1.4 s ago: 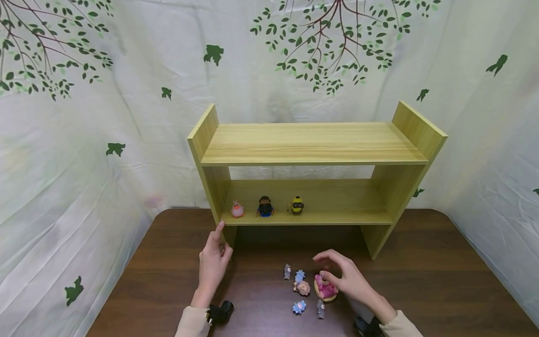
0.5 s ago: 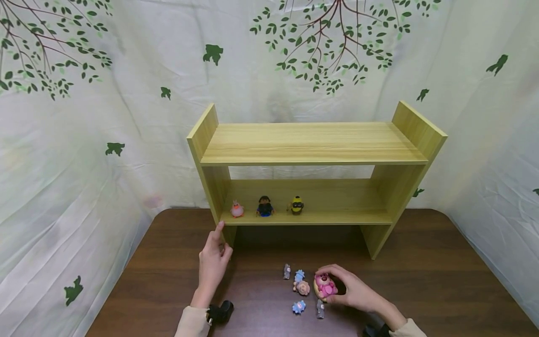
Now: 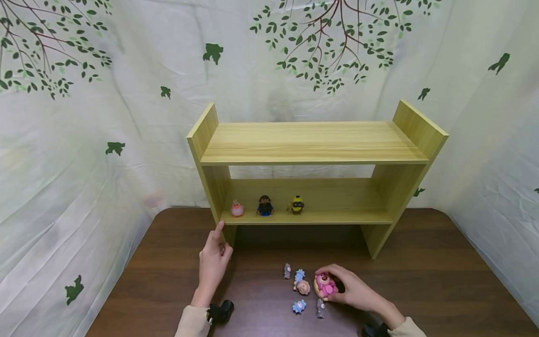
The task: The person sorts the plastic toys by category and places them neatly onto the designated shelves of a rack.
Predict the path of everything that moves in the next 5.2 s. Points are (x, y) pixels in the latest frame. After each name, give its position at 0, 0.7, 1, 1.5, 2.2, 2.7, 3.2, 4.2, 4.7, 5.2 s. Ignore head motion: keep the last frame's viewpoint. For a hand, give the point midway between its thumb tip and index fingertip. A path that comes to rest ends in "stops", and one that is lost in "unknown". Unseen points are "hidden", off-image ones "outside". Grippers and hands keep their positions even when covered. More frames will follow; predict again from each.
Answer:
pink bear toy on a yellow base: (325, 286) (325, 279) (324, 275) (326, 265) (328, 247) (331, 235) (331, 223) (329, 205) stops
right hand: (313, 285) (314, 279) (311, 274) (311, 264) (316, 245) (320, 232) (321, 221) (319, 202) stops

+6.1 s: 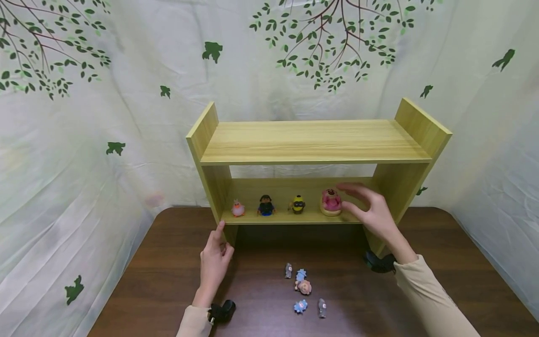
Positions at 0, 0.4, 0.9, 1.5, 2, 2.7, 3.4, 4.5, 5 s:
small beige-pink doll figurine: (303, 287) (303, 287) (303, 287) (303, 287) (303, 287) (303, 287) (304, 287) (307, 281) (309, 275)
right hand: (333, 196) (332, 206) (324, 222) (310, 246) (303, 263) (297, 281) (294, 288) (294, 280) (296, 272)

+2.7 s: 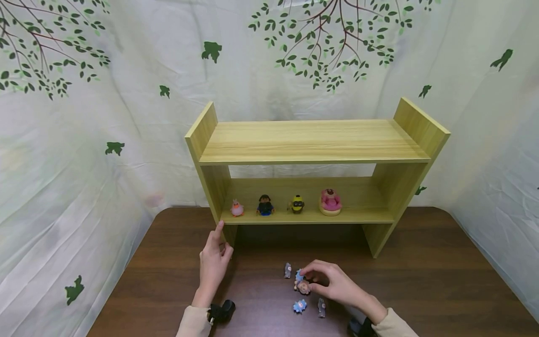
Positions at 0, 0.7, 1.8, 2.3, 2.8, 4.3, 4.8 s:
small beige-pink doll figurine: (303, 287) (303, 287) (306, 281) (308, 274) (311, 266) (331, 243) (343, 231)
right hand: (296, 281) (293, 288) (294, 280) (295, 272) (301, 262) (322, 240) (331, 230)

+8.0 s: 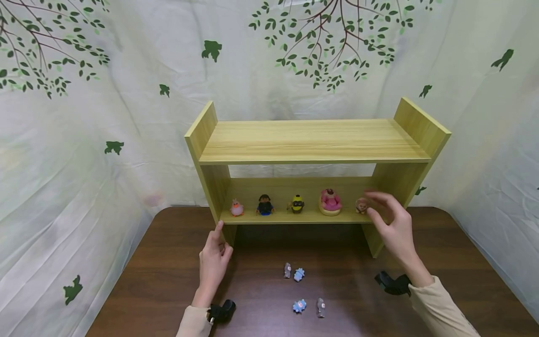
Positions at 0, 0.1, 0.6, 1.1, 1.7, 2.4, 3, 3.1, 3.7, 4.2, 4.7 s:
small figurine with a blue hat: (299, 306) (299, 306) (299, 306) (299, 306) (299, 306) (299, 306) (299, 306) (299, 306) (299, 307) (300, 304) (301, 289)
right hand: (359, 203) (359, 204) (342, 217) (327, 230) (309, 248) (293, 280) (292, 297) (290, 300) (286, 307) (287, 304) (290, 289)

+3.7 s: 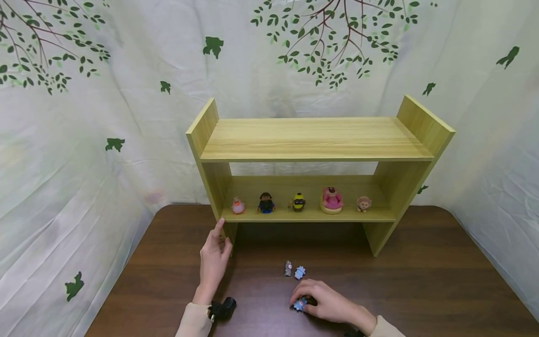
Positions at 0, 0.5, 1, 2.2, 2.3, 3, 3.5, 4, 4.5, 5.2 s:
small figurine with a blue hat: (300, 305) (300, 302) (302, 287) (307, 257) (307, 254) (304, 238) (299, 230) (296, 220) (288, 204) (272, 184)
right hand: (287, 305) (287, 302) (291, 287) (297, 258) (297, 256) (295, 240) (290, 231) (287, 221) (279, 207) (263, 187)

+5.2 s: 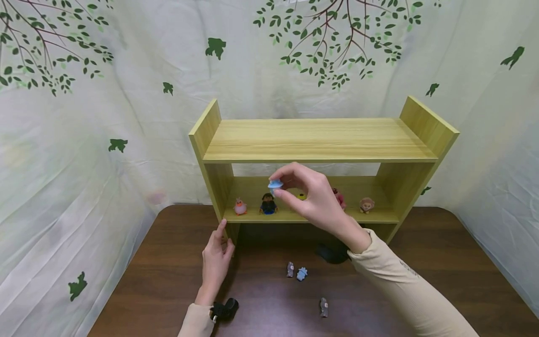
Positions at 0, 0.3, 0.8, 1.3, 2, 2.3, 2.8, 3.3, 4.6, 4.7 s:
small figurine with a blue hat: (275, 185) (263, 174) (244, 155) (233, 146) (231, 140) stops
right hand: (265, 188) (253, 177) (232, 157) (222, 148) (221, 140) (220, 138) (220, 139) (221, 137) (255, 151) (258, 154)

